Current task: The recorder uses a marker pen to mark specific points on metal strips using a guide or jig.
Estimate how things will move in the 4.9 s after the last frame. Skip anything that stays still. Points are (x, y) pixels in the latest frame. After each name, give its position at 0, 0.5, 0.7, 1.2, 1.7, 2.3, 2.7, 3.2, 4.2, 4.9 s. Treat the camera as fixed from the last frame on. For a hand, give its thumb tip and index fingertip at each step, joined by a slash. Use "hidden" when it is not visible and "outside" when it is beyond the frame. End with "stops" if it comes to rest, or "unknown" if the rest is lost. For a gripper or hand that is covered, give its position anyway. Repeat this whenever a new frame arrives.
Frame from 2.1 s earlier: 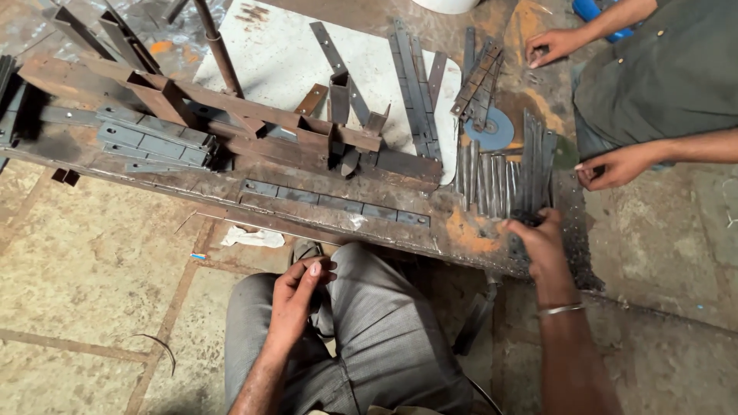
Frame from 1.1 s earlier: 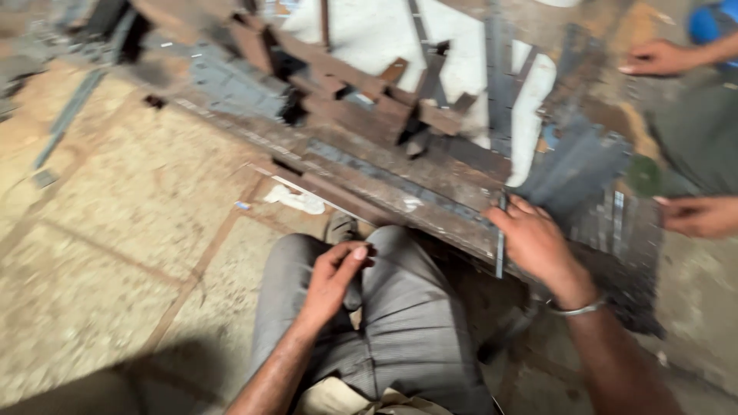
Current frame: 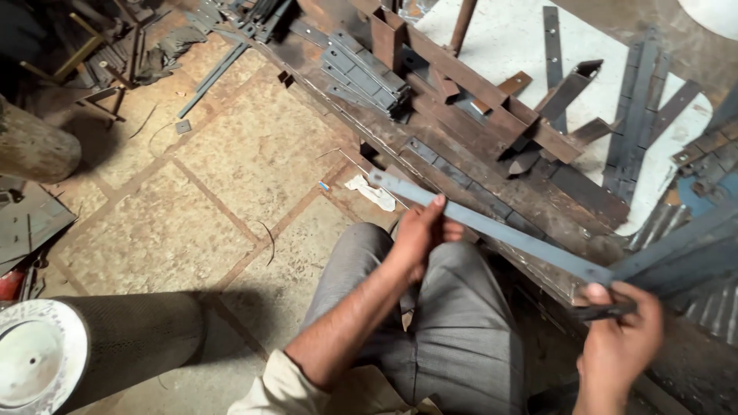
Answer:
black marker pen: (604, 310) (491, 248) (490, 247) (503, 256) (510, 257) (504, 249) (507, 244) (499, 241) (585, 257) (561, 264)
grey metal strip with holes: (494, 228) (451, 195) (452, 196) (459, 209) (455, 209) (460, 209) (456, 206) (446, 201) (447, 210) (447, 211)
left hand: (438, 196)/(451, 211) (428, 172)/(432, 190) (429, 175)/(424, 199) (432, 185)/(431, 204) (389, 157)/(375, 140) (391, 156)/(381, 141) (387, 155)/(378, 141) (384, 153)/(375, 140) stops
right hand: (590, 300)/(608, 299) (484, 243)/(490, 227) (493, 247)/(489, 225) (493, 247)/(500, 237) (495, 248)/(511, 238) (492, 242)/(512, 224) (489, 243)/(504, 222) (488, 236)/(498, 224) (544, 247)/(546, 239) (523, 254)/(526, 251)

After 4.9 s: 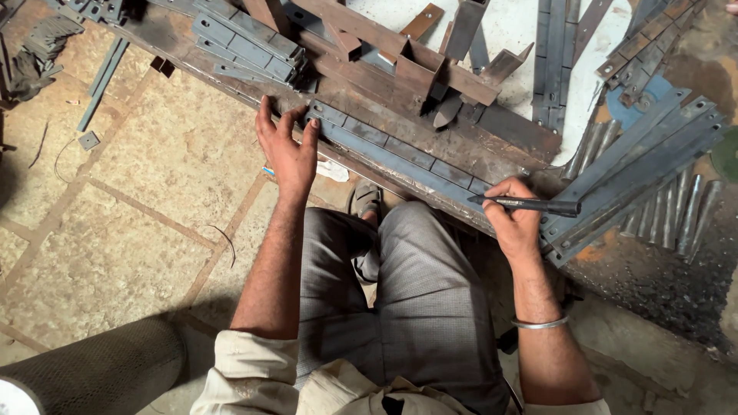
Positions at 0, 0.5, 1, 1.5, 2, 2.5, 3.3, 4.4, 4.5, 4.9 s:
black marker pen: (527, 204) (522, 205) (520, 206) (525, 200) (532, 198) (484, 171) (480, 176) (480, 175) (481, 174) (488, 171)
right hand: (487, 200)/(491, 197) (483, 204)/(487, 200) (482, 204)/(485, 201) (486, 198)/(488, 195) (489, 191)/(492, 187) (450, 175)/(454, 171) (448, 181)/(451, 178) (449, 180)/(452, 176) (450, 179)/(453, 175) (453, 174)/(457, 171)

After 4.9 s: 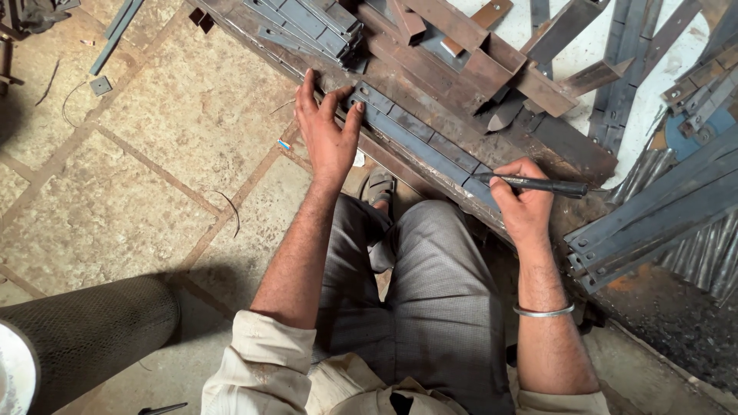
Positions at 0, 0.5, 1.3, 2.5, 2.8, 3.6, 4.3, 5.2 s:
black marker pen: (532, 183) (540, 178) (477, 153) (480, 154) (482, 150) (441, 113) (429, 122) (440, 116)
grey metal strip with holes: (446, 168) (450, 169) (442, 167) (442, 167) (441, 165) (429, 158) (415, 149) (418, 152)
right hand: (493, 180)/(498, 177) (500, 176)/(505, 171) (446, 154)/(450, 150) (444, 153)/(448, 149) (447, 148)/(451, 145) (412, 119)/(415, 114) (399, 125)/(403, 119) (408, 116)/(412, 111)

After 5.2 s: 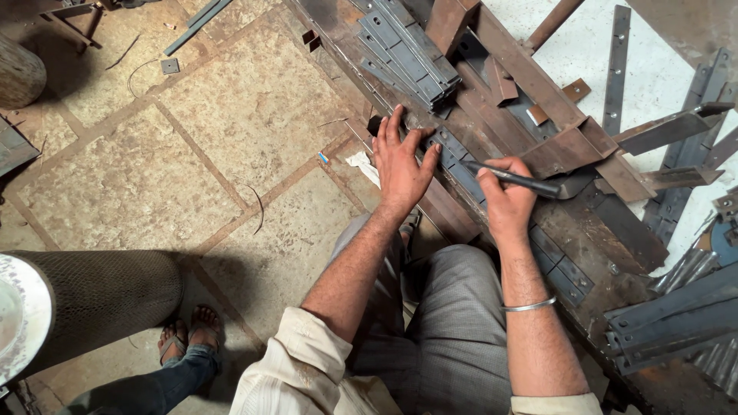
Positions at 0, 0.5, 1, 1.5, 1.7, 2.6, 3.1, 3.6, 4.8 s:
black marker pen: (513, 178) (509, 176) (507, 178) (501, 181) (521, 177) (536, 292) (537, 301) (583, 395) (686, 341)
grey metal strip with holes: (482, 205) (481, 204) (481, 201) (481, 199) (488, 203) (505, 225) (508, 236) outside outside
left hand: (438, 149)/(429, 133) (438, 148)/(429, 132) (439, 146)/(430, 130) (440, 145)/(431, 129) (440, 145)/(432, 128) (437, 142)/(425, 122) (509, 250)/(505, 255) (562, 343)/(566, 321) (407, 227)/(382, 216)
right hand: (481, 171)/(486, 167) (480, 169)/(485, 166) (478, 171)/(482, 166) (475, 176)/(479, 171) (491, 170)/(496, 164) (526, 276)/(546, 261) (532, 288)/(547, 272) (574, 347)/(610, 352) (680, 314)/(734, 325)

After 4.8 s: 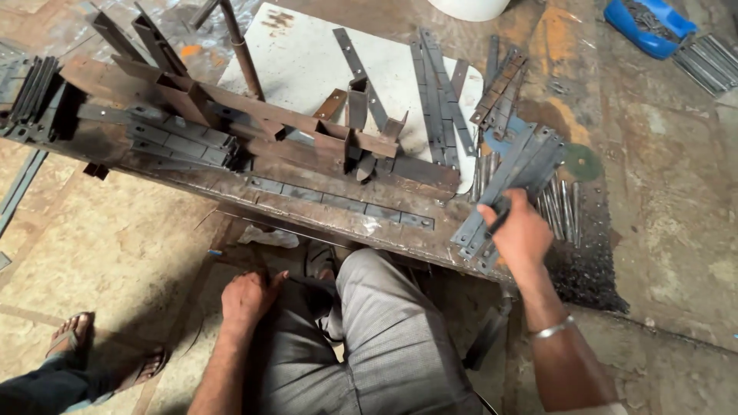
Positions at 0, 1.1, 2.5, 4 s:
black marker pen: (497, 222) hidden (485, 243) (396, 228)
grey metal strip with holes: hidden hidden (436, 166) (351, 209)
left hand: (286, 275)/(264, 280) (307, 275)/(291, 275) (294, 261)/(278, 258) (279, 185)/(259, 176)

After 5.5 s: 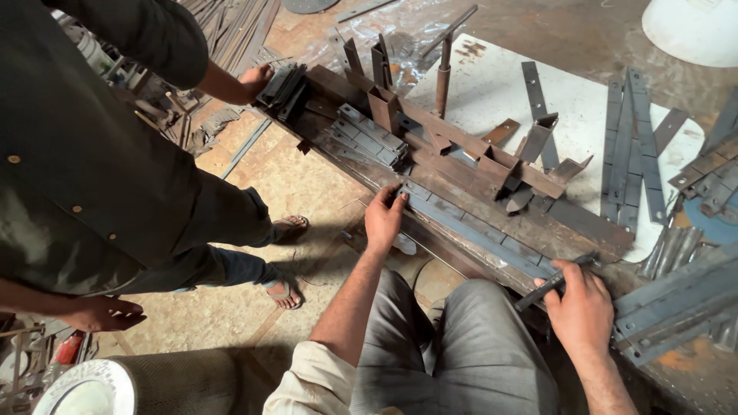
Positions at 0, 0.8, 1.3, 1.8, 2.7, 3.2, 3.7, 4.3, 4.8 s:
black marker pen: (556, 282) (558, 319) (551, 323) (569, 323) (481, 204) (464, 197) (458, 200) stops
grey metal strip with holes: (481, 240) (471, 242) (469, 242) (482, 248) (463, 229) (445, 220) stops
left hand: (405, 196)/(397, 186) (391, 194)/(390, 186) (391, 193)/(390, 186) (401, 195)/(398, 187) (411, 207)/(413, 191) (406, 207)/(408, 191) stops
right hand: (539, 282)/(558, 263) (550, 306)/(581, 300) (535, 309)/(565, 300) (546, 312)/(581, 303) (460, 206)/(461, 199) (441, 199)/(444, 197) stops

